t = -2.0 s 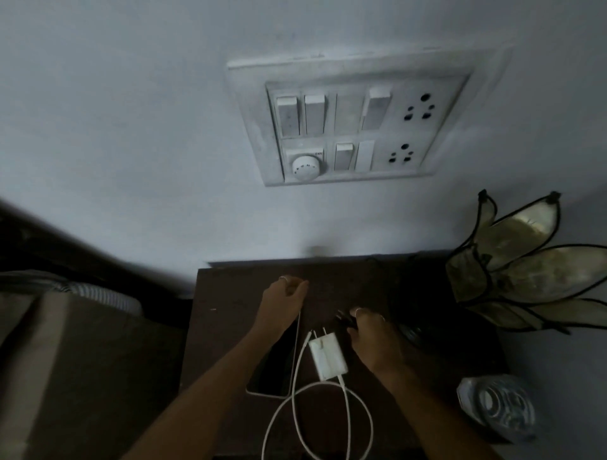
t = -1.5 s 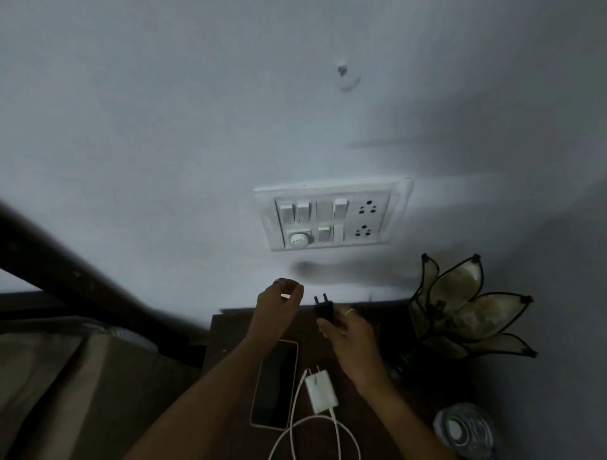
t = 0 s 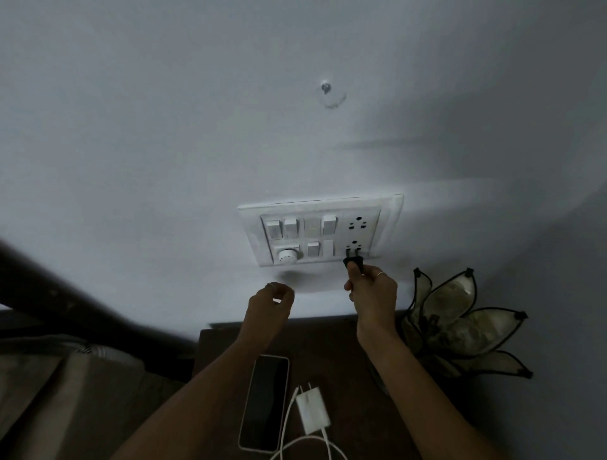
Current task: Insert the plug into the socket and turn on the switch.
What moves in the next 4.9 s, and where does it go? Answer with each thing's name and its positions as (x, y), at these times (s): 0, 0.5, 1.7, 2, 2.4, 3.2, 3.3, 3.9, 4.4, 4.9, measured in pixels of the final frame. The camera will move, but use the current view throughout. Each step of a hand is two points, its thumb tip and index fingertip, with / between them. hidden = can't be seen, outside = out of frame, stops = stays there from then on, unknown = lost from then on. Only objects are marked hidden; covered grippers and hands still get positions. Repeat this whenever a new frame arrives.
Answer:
left hand: (290, 290)/(291, 291) (280, 285)/(283, 283) (266, 287)/(269, 286) (267, 289)/(270, 287) (263, 290)/(266, 286) (274, 293)/(278, 287) (268, 292)/(272, 285) (246, 278)/(249, 273) (243, 280)/(245, 277) (222, 269)/(222, 266)
right hand: (351, 263)/(348, 267) (350, 261)/(345, 270) (348, 256)/(340, 263) (355, 254)/(340, 269) (353, 253)/(341, 264) (364, 256)/(366, 255) (356, 269)/(353, 256) (314, 270)/(311, 253) (321, 264)/(316, 258) (292, 282)/(285, 266)

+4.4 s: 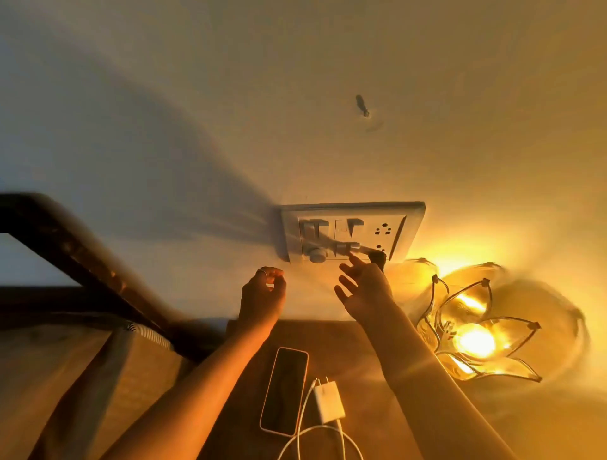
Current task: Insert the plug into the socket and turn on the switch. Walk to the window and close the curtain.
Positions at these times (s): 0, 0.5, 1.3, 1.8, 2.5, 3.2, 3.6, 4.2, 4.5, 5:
left hand: (278, 272)/(279, 270) (264, 260)/(262, 258) (247, 247)/(245, 247) (248, 241)/(248, 238) (205, 235)/(211, 229) unknown
right hand: (348, 263)/(343, 257) (325, 273)/(318, 261) (295, 230)/(290, 233) (281, 224)/(280, 218) (306, 263)/(304, 223) unknown

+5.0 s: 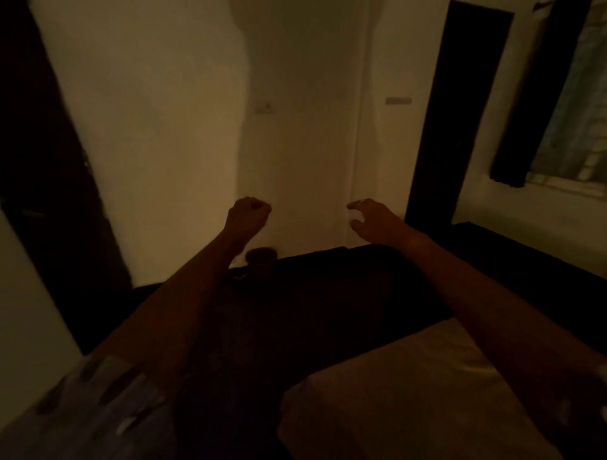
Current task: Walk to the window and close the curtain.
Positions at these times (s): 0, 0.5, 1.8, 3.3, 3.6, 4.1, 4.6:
left hand: (269, 204)/(269, 210) (258, 156)/(255, 163) (381, 135)/(382, 141) (501, 129)/(501, 131) (515, 132)/(515, 134) (540, 125)/(538, 128) (542, 120)/(540, 119)
right hand: (348, 221)/(348, 204) (307, 174)/(311, 166) (408, 152)/(414, 148) (525, 138)/(533, 135) (535, 138)/(541, 135) (557, 129)/(561, 127) (552, 125)/(555, 123)

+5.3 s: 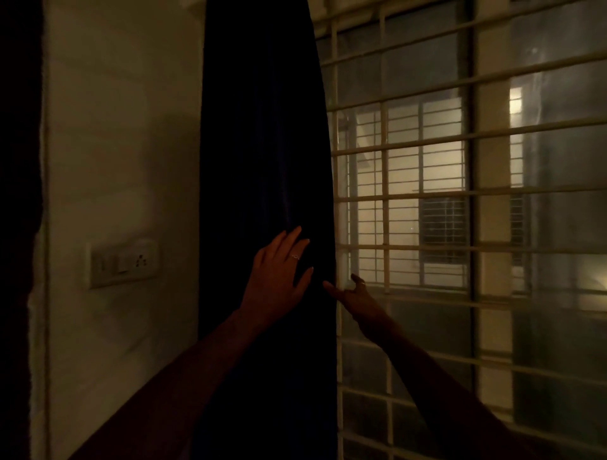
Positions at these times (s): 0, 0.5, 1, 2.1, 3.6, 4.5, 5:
dark blue curtain panel: (267, 218) (261, 208) (282, 169) (401, 141) (494, 192) stops
left hand: (310, 269)/(303, 238) (288, 239)/(277, 210) (338, 162)/(320, 115) outside outside outside outside
right hand: (322, 286)/(351, 273) (304, 277)/(303, 270) (356, 271)/(345, 267) outside outside outside outside

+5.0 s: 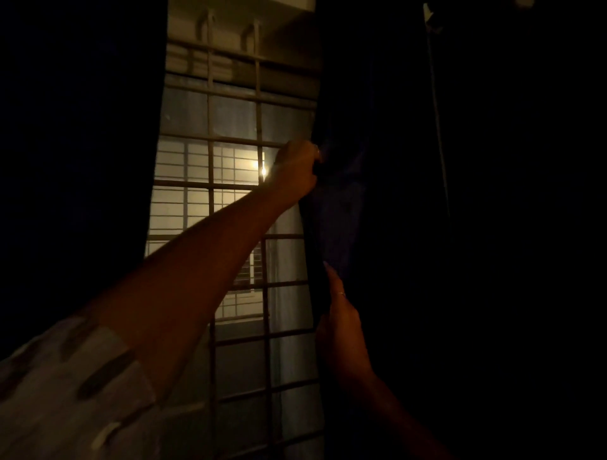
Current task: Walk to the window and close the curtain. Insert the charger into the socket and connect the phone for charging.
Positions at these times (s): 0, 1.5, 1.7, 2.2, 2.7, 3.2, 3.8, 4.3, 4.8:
dark blue curtain panel: (379, 228) (29, 289) (29, 324) (185, 399) (185, 399) (185, 399) hidden hidden hidden
left hand: (309, 170)/(316, 161) (29, 314)/(53, 258) (33, 363)/(66, 301) (96, 415)/(119, 340) unknown
right hand: (318, 313)/(323, 260) outside/(7, 365) outside/(15, 385) outside/(181, 405) unknown

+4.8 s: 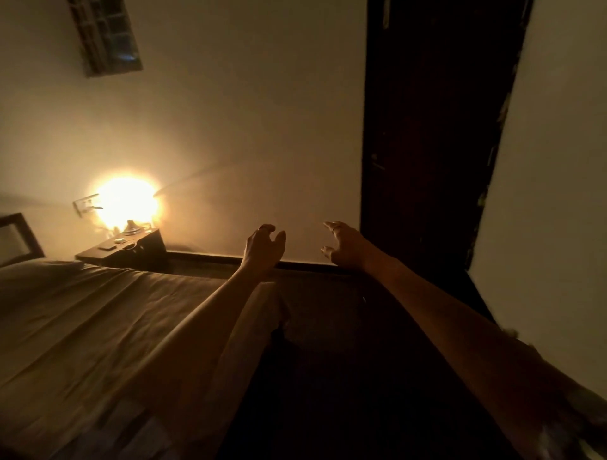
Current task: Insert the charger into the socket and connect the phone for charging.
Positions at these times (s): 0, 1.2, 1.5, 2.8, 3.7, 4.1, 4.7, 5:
left hand: (283, 230)/(273, 225) (304, 156)/(298, 155) (294, 152)/(288, 151) (222, 155)/(217, 156) (172, 158)/(167, 159) (151, 165)/(144, 166) (117, 174)/(109, 174) (106, 176)/(98, 175)
right hand: (322, 248)/(328, 220) (324, 162)/(325, 153) (312, 154)/(312, 150) (238, 153)/(235, 150) (180, 156)/(176, 153) (159, 165)/(154, 163) (127, 173)/(123, 171) (116, 174)/(112, 172)

